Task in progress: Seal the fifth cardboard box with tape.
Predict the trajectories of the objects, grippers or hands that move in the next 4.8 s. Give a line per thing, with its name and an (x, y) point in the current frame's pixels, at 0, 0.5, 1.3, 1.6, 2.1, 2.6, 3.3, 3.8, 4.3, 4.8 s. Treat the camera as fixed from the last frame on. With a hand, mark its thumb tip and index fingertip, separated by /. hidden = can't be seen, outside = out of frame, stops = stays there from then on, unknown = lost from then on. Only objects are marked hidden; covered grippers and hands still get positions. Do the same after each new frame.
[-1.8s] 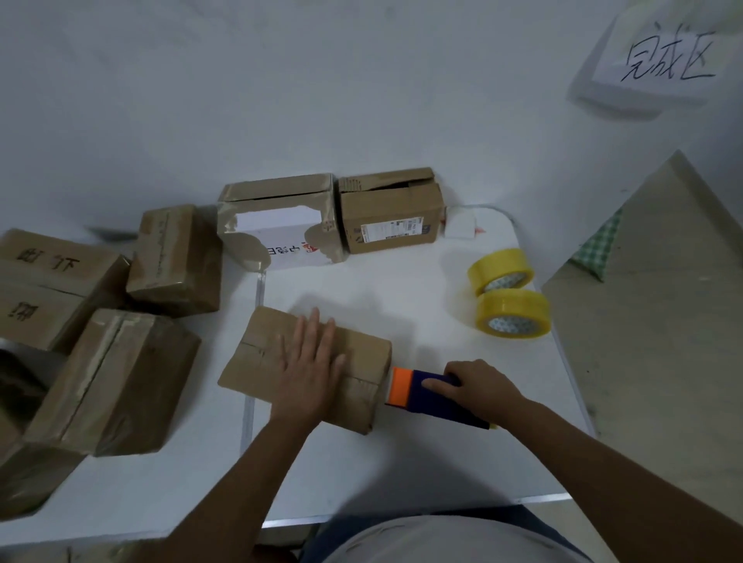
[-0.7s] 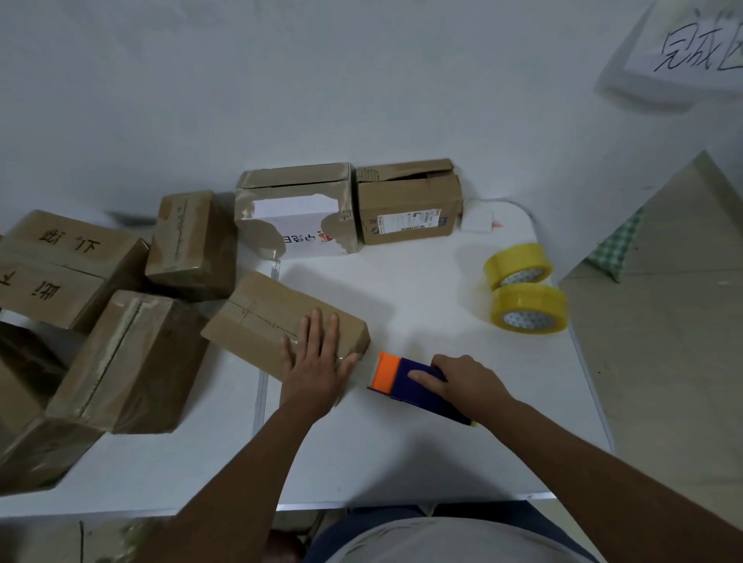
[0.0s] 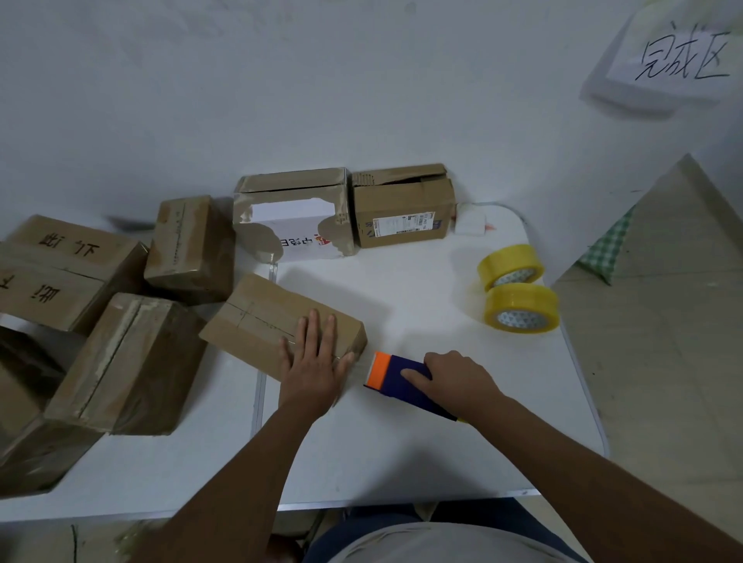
plain oblong cardboard box: (283, 333) (281, 330) (296, 326) (288, 325) (294, 325) (296, 330) (303, 313) (307, 300) stops
orange and blue tape dispenser: (414, 385) (392, 380) (420, 337) (410, 342) (410, 349) (410, 345) (392, 332) (390, 353) (383, 362) (377, 360)
left hand: (348, 352)/(326, 315) (350, 354)/(325, 315) (345, 373)/(340, 327) (317, 390)/(294, 331) (303, 394)/(292, 341) (298, 402)/(311, 356) (286, 368)/(310, 331) (325, 315)/(342, 332) (327, 330)/(335, 336) (299, 335)/(308, 341)
right hand: (405, 368)/(431, 376) (381, 360)/(404, 372) (408, 332)/(429, 328) (403, 358)/(397, 350) (346, 390)/(335, 394) (399, 359)/(415, 353) (404, 325)/(409, 339) (395, 329)/(408, 352) (381, 340)/(394, 354) (368, 341)/(385, 349)

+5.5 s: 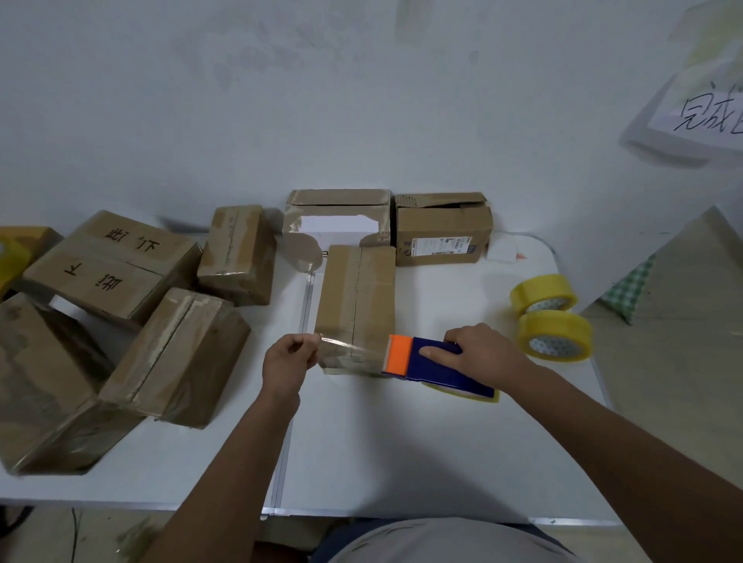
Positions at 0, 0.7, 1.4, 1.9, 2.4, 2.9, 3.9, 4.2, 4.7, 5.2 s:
orange and blue tape dispenser: (441, 366) (458, 359) (452, 357) (434, 370) (432, 372) (430, 374) (447, 375) (465, 378) (458, 365) (432, 357)
left hand: (315, 338)/(317, 343) (288, 340)/(291, 345) (319, 348)/(294, 351) (309, 346)/(289, 347) (271, 349)/(285, 349) (291, 384)/(324, 346) (384, 346)/(385, 313) (387, 350)/(385, 312) (388, 352)/(374, 310) (388, 351)/(374, 311)
right hand: (422, 346)/(444, 353) (435, 341)/(459, 347) (431, 340)/(456, 347) (413, 351)/(442, 361) (413, 353)/(442, 363) (413, 354)/(441, 364) (434, 363)/(461, 366) (450, 363)/(477, 372) (454, 356)/(470, 352) (427, 343)/(444, 344)

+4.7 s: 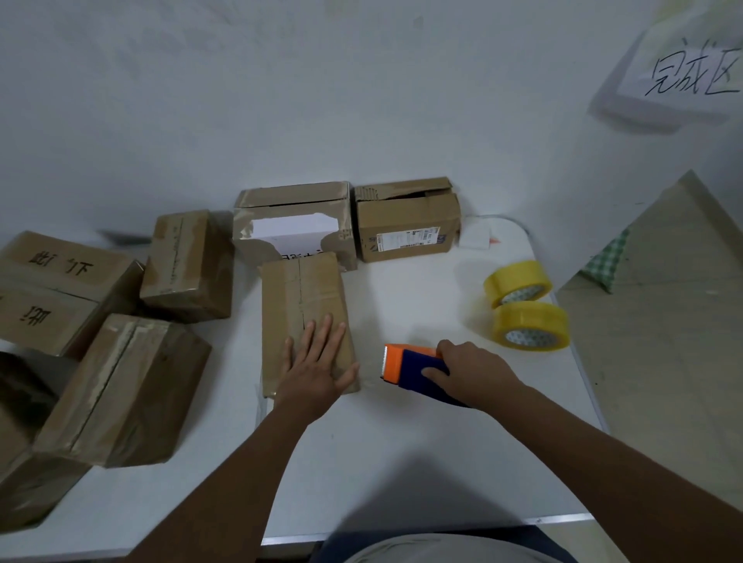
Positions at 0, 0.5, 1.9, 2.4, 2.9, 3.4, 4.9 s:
plain oblong cardboard box: (308, 325) (307, 324) (295, 340) (300, 339) (300, 338) (297, 339) (300, 357)
orange and blue tape dispenser: (430, 373) (404, 366) (413, 367) stops
left hand: (355, 364)/(337, 320) (355, 364)/(338, 321) (335, 398)/(331, 350) (334, 400)/(328, 352) (331, 402)/(328, 352) (331, 399)/(327, 351) (238, 440)/(248, 436)
right hand: (425, 363)/(443, 356) (397, 350)/(417, 347) (379, 385)/(390, 368) (370, 382)/(370, 380) (366, 391)/(360, 370) (337, 399)/(339, 360) (291, 438)/(279, 392)

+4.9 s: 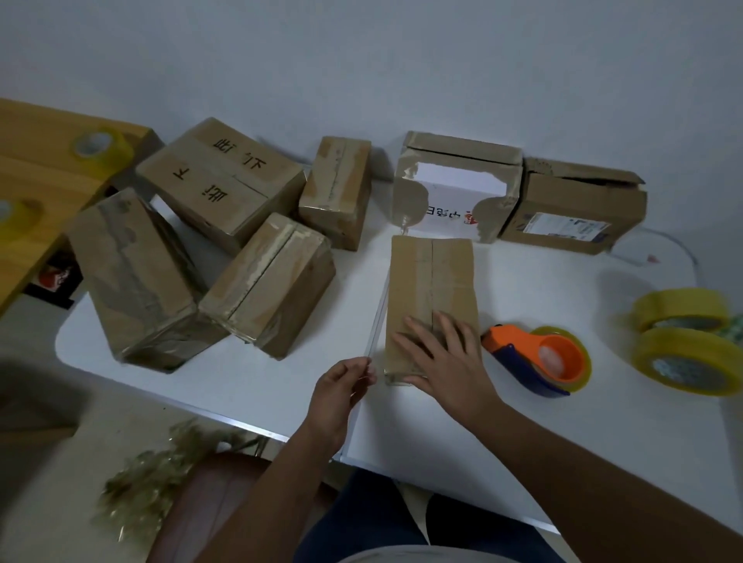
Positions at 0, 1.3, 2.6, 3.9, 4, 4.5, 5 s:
plain oblong cardboard box: (432, 309) (431, 306) (414, 322) (425, 334) (426, 321) (430, 307) (459, 302)
left hand: (363, 364)/(371, 364) (376, 357)/(390, 355) (359, 337)/(361, 296) (423, 417)/(442, 342) (414, 393)/(442, 333) (426, 386)/(443, 331) (460, 363)/(472, 321)
right hand: (409, 380)/(406, 334) (406, 372)/(404, 332) (441, 344)/(451, 323) (491, 380)/(484, 374) (510, 376)/(507, 367) (524, 371)/(538, 363) (570, 354)/(562, 344)

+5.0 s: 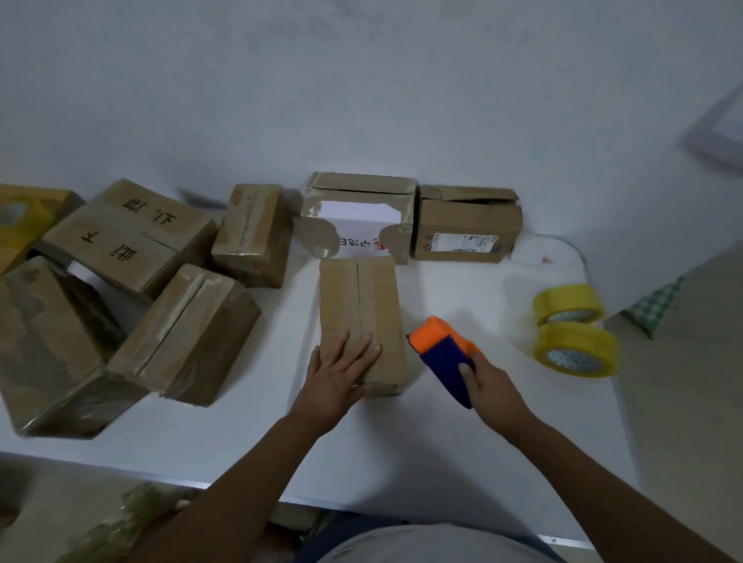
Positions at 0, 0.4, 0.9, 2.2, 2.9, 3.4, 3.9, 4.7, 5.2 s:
plain oblong cardboard box: (362, 326) (377, 314) stops
orange and blue tape dispenser: (448, 359) (470, 371) (469, 376) (484, 373) (482, 369) (473, 358) (466, 360) (441, 386) (441, 387)
left hand: (369, 384)/(375, 343) (396, 333)/(399, 331) (420, 340)/(429, 342) (341, 341)/(344, 347) (303, 346)/(305, 350) (319, 355)/(305, 360) (334, 356)/(308, 354) (276, 339)/(293, 340) (301, 379)/(332, 346)
right hand: (462, 361)/(459, 352) (479, 349)/(485, 373) (474, 351)/(484, 374) (462, 352)/(489, 361) (455, 350)/(490, 358) (444, 341)/(483, 349) (437, 341)/(472, 349) (424, 364)/(454, 378) (425, 365)/(452, 380)

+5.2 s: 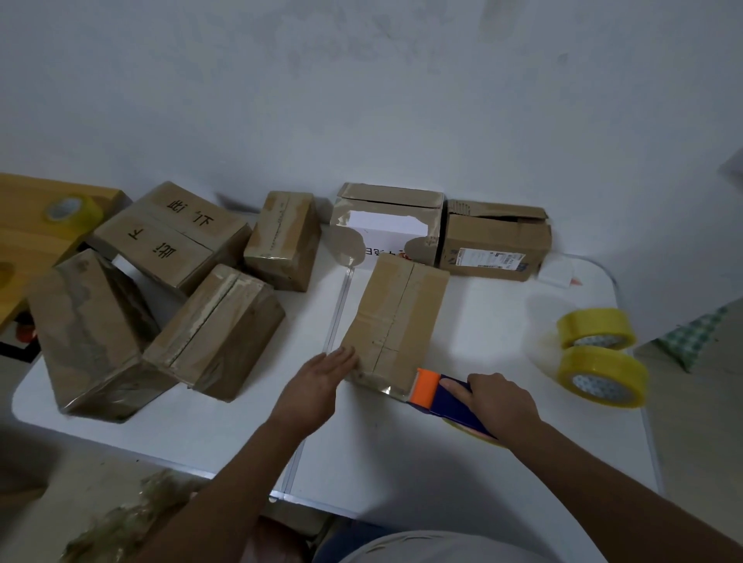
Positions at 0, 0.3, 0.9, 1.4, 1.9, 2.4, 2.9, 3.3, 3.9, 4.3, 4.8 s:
plain oblong cardboard box: (395, 326) (394, 327) (394, 325) (395, 325) (383, 329) (382, 328) (377, 330) stops
orange and blue tape dispenser: (460, 403) (459, 404) (470, 404) (502, 416) (490, 397) (468, 388) (494, 360) stops
left hand: (321, 383)/(353, 353) (347, 364)/(378, 338) (417, 376)/(408, 325) (418, 376)/(408, 324) (420, 375)/(394, 325) (419, 376)/(394, 325) (412, 365)/(391, 327) (395, 361)/(395, 330) (395, 392)/(400, 351) stops
right hand: (444, 379)/(471, 396) (445, 380)/(470, 398) (457, 381)/(488, 399) (486, 391)/(522, 413) (483, 381)/(501, 380) (461, 368)/(478, 376) (492, 369)/(500, 353) (436, 388)/(427, 393) (441, 390)/(440, 390) (436, 382)/(438, 377) (440, 381)/(436, 381)

